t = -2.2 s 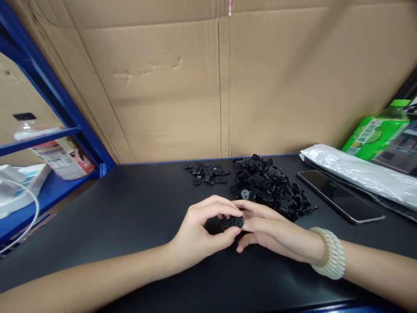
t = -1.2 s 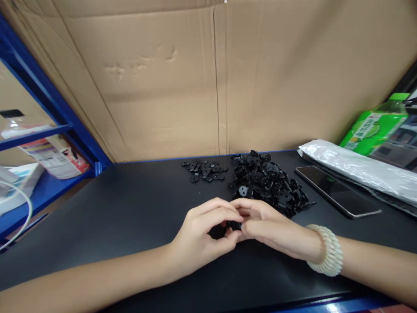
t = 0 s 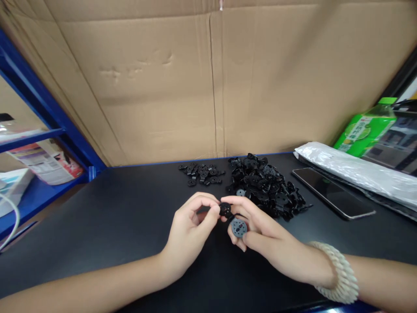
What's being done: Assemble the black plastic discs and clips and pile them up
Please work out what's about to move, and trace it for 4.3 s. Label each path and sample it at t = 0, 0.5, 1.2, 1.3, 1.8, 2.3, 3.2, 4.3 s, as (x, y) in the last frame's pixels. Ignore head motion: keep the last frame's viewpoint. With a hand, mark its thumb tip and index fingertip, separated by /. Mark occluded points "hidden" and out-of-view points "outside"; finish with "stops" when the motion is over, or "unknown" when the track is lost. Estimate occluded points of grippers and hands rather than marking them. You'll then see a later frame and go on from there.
black plastic disc clip: (233, 221) (242, 207) stops
small bunch of black plastic clips: (203, 173) (203, 173) (203, 173) (203, 173) (206, 174) (213, 177) (199, 194) (199, 194)
left hand: (219, 207)/(221, 215) (220, 211)/(223, 212) (219, 214)/(224, 218) (212, 207)/(217, 210) (203, 182)/(204, 161) (219, 188)/(227, 173) (191, 170)/(197, 166) (231, 251)/(236, 233)
right hand: (237, 236)/(222, 202) (290, 200)/(261, 180) outside (269, 293)/(229, 297) outside outside outside (231, 232)/(230, 244)

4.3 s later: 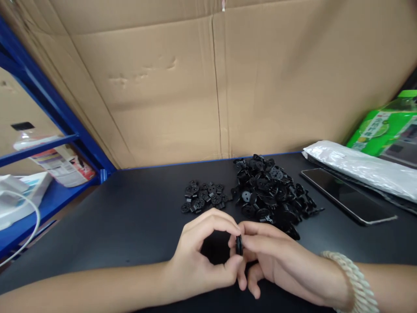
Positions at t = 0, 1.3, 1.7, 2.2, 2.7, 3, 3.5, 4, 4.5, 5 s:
black plastic disc clip: (239, 245) (240, 258) (237, 253) (237, 255) (240, 244) (249, 232) (251, 154) hidden hidden hidden
left hand: (238, 256)/(243, 238) (245, 263)/(253, 264) (238, 261)/(248, 258) (236, 261)/(248, 260) (227, 255)/(230, 251) (221, 254)/(237, 258) (233, 265)/(258, 274) (236, 248)/(238, 227) (230, 229)/(229, 215) (228, 247)/(236, 233)
right hand: (237, 236)/(237, 248) (246, 264)/(233, 256) (235, 258)/(230, 251) (234, 264)/(223, 256) (235, 250)/(223, 241) (262, 244)/(234, 221) (260, 153)/(246, 153) (263, 176)/(244, 179) outside (257, 283)/(235, 302)

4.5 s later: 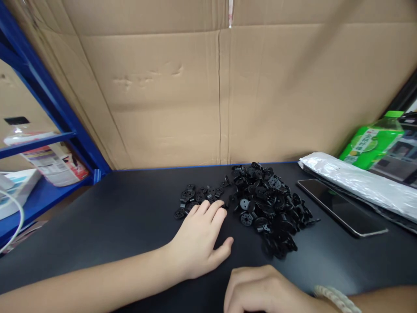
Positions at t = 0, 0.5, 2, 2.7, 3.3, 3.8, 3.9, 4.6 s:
black plastic disc clip: hidden hidden (242, 257) (242, 259) (264, 206) hidden hidden hidden
black plastic disc clip: hidden (225, 214) (225, 214) (225, 214) (226, 216) (227, 217) (226, 217) (233, 225)
left hand: (228, 238)/(227, 223) (226, 257)/(234, 242) (242, 266)/(255, 251) (240, 256)/(253, 257) (224, 232)/(233, 225) (227, 228)/(230, 207) (227, 227)/(231, 210) (234, 234)/(241, 219)
right hand: outside (255, 296)/outside (241, 270)/(229, 256) (236, 266)/(224, 252) (273, 221)/(254, 200) (290, 183)/(279, 163) (291, 186)/(282, 167) (244, 231)/(245, 244)

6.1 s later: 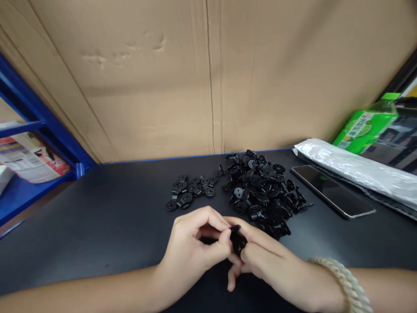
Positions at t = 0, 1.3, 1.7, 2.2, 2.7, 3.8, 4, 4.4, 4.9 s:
black plastic disc clip: hidden hidden hidden hidden (213, 231) (230, 241) (233, 249) (238, 249) (240, 238)
left hand: (228, 232)/(227, 240) (227, 257)/(244, 266) (219, 219)/(222, 202) (217, 241)/(235, 227) (222, 235)/(233, 222) (230, 253)/(239, 236) (236, 256)/(247, 244) (237, 253)/(249, 251) (232, 226)/(232, 235)
right hand: (231, 248)/(212, 229) outside (275, 284)/(268, 291) (281, 300)/outside (255, 275)/(249, 253) (232, 250)/(223, 246) (233, 256)/(223, 248) (242, 256)/(229, 249) (238, 252)/(213, 215)

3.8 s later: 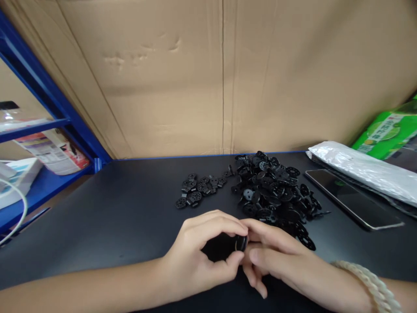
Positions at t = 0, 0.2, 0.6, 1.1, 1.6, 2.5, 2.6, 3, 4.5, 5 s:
black plastic disc clip: (240, 243) (243, 251) (248, 252) (250, 241) hidden hidden hidden hidden hidden hidden
black plastic disc clip: hidden hidden hidden hidden hidden hidden hidden (228, 238) (242, 253) (241, 253)
left hand: (240, 255)/(251, 238) (247, 259)/(260, 248) (248, 256)/(260, 255) (243, 227)/(243, 237) (259, 189)/(260, 197) (238, 225)/(229, 201) (243, 223)/(230, 203) (232, 243)/(230, 242) (255, 268)/(258, 252) (248, 261)/(251, 250)
right hand: (243, 253)/(233, 248) (244, 259)/(233, 249) (253, 260)/(239, 251) (248, 255)/(223, 215) (250, 301)/(248, 304) (219, 292)/outside (223, 284)/outside (227, 294)/outside (250, 267)/(228, 247) (255, 273)/(235, 249)

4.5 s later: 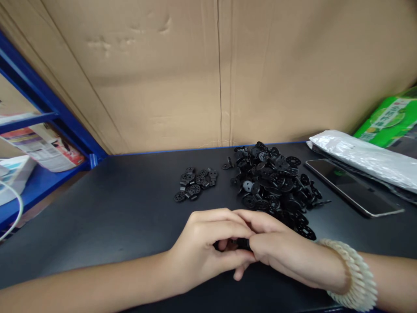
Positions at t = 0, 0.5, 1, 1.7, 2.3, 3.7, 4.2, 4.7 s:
black plastic disc clip: (242, 243) (241, 244) (250, 233) hidden hidden hidden hidden hidden
black plastic disc clip: hidden hidden hidden hidden hidden (244, 243) (248, 247) (250, 227)
left hand: (255, 258)/(258, 243) (248, 251)/(251, 241) (226, 221)/(237, 226) (227, 228)/(241, 231) (196, 190)/(193, 187) (251, 254)/(257, 241) (239, 241)/(240, 242) (232, 229)/(238, 228)
right hand: (250, 258)/(227, 239) (255, 263)/(234, 240) (263, 257)/(226, 209) unknown

